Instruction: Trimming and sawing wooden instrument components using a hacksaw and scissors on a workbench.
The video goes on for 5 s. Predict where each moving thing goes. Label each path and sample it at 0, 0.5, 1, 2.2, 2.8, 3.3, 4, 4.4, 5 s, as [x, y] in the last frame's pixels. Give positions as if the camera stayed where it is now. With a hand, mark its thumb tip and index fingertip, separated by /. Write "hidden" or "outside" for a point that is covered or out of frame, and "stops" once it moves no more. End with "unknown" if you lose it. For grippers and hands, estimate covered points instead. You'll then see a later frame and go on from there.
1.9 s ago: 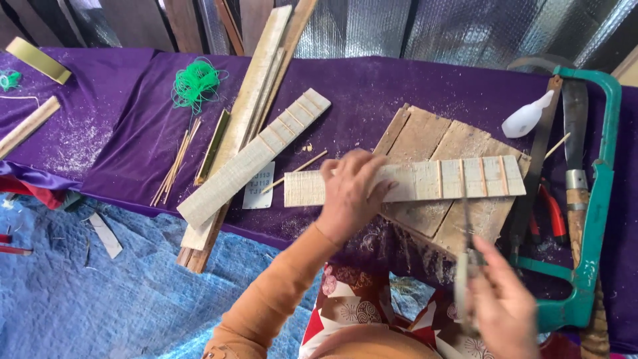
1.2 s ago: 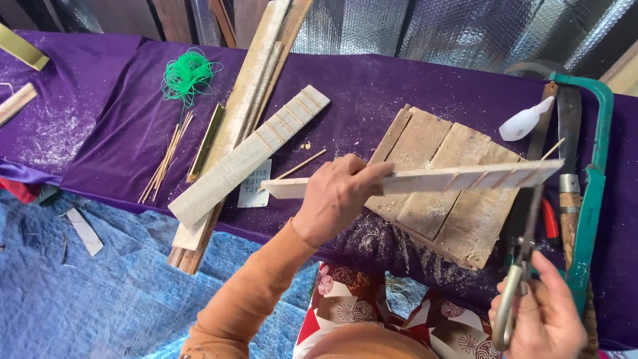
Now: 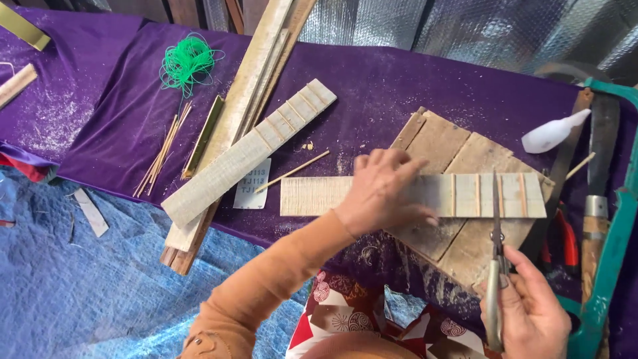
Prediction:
large metal scissors: [496, 254] [520, 257] [571, 267] [537, 254] [551, 262] stops
teal hacksaw: [620, 219] [620, 219] [620, 219] [620, 219] [620, 219] [620, 219] [620, 236] [618, 235] [608, 229]
left hand: [434, 221]/[428, 165] [377, 123]/[384, 113] [432, 212]/[418, 163] [384, 239]/[382, 233] [404, 216]/[399, 178] [410, 225]/[405, 175] stops
right hand: [498, 279]/[512, 249] [515, 288]/[540, 257] [549, 289]/[590, 270] [537, 275]/[565, 255] [587, 324]/[623, 324] [585, 323]/[619, 318] [593, 330]/[621, 336] [568, 317]/[607, 329] [577, 279]/[608, 295]

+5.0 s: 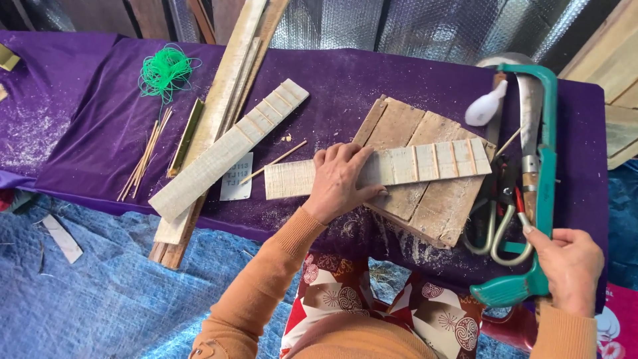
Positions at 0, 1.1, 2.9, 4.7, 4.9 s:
large metal scissors: [501, 207] [501, 207] [527, 220] [507, 218] [507, 218]
teal hacksaw: [545, 184] [544, 179] hidden [487, 138] [492, 138]
left hand: [382, 192]/[372, 148] [383, 192]/[372, 148] [527, 263]/[510, 236] [456, 152]/[453, 169] [464, 161]/[473, 167]
right hand: [526, 226]/[551, 236] [535, 205]/[555, 202] unknown

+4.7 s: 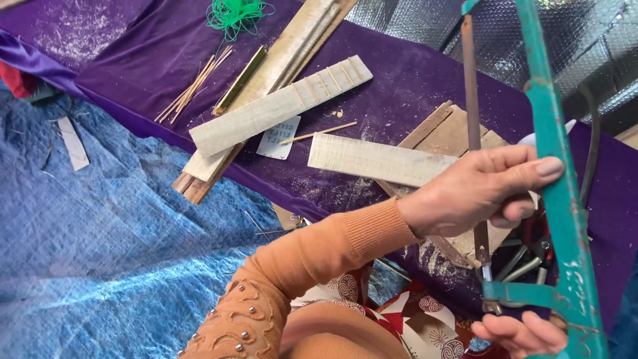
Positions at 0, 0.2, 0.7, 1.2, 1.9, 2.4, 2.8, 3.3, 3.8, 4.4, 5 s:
pale wooden fretboard with four frets: [409, 168] [409, 168] [426, 173] [425, 174] [427, 176] [425, 177] stops
teal hacksaw: [556, 170] [552, 173] [501, 187] [487, 179] [484, 181] [474, 183] [491, 194] [487, 184] [509, 177] [491, 176] [490, 177]
left hand: [555, 167]/[541, 184] [550, 181]/[553, 190] [436, 173]/[430, 147] [434, 176]/[431, 151] [431, 180]/[428, 150] stops

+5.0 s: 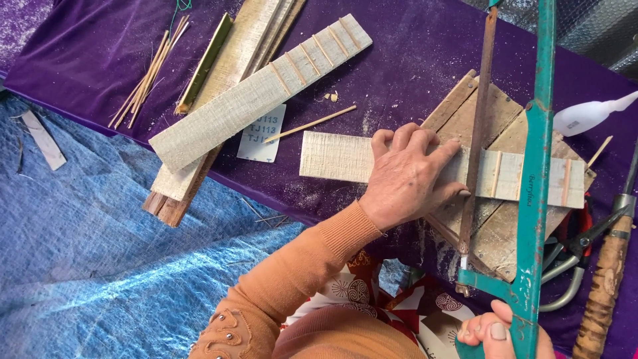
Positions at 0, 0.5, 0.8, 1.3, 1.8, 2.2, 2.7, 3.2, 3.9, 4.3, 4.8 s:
teal hacksaw: [535, 172] [523, 171] [520, 170] [529, 167] [534, 159] [561, 130] [563, 132] [566, 141] [555, 164] [560, 153] [546, 166]
right hand: [498, 319]/[496, 303] [477, 314]/[484, 301] [474, 313]/[482, 301] [485, 311]/[489, 293] [491, 300]/[494, 285] [514, 257]/[508, 248] [515, 258]/[508, 250] [511, 268]/[506, 263] [511, 296]/[507, 285] [515, 277]/[509, 269] [495, 317]/[489, 314]

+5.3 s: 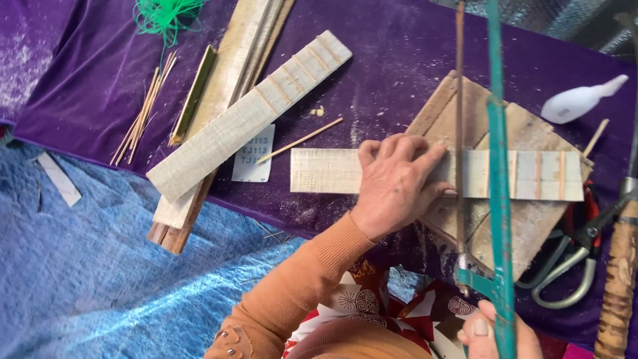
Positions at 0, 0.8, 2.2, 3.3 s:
teal hacksaw: [499, 170] [449, 163] [435, 147] [436, 133]
left hand: [453, 189]/[443, 150] [439, 179]/[443, 154] [440, 171]/[448, 160] [434, 171]/[439, 164]
right hand: [476, 328]/[482, 306] [439, 296]/[451, 280] [432, 276]/[449, 254] [428, 260]/[443, 242]

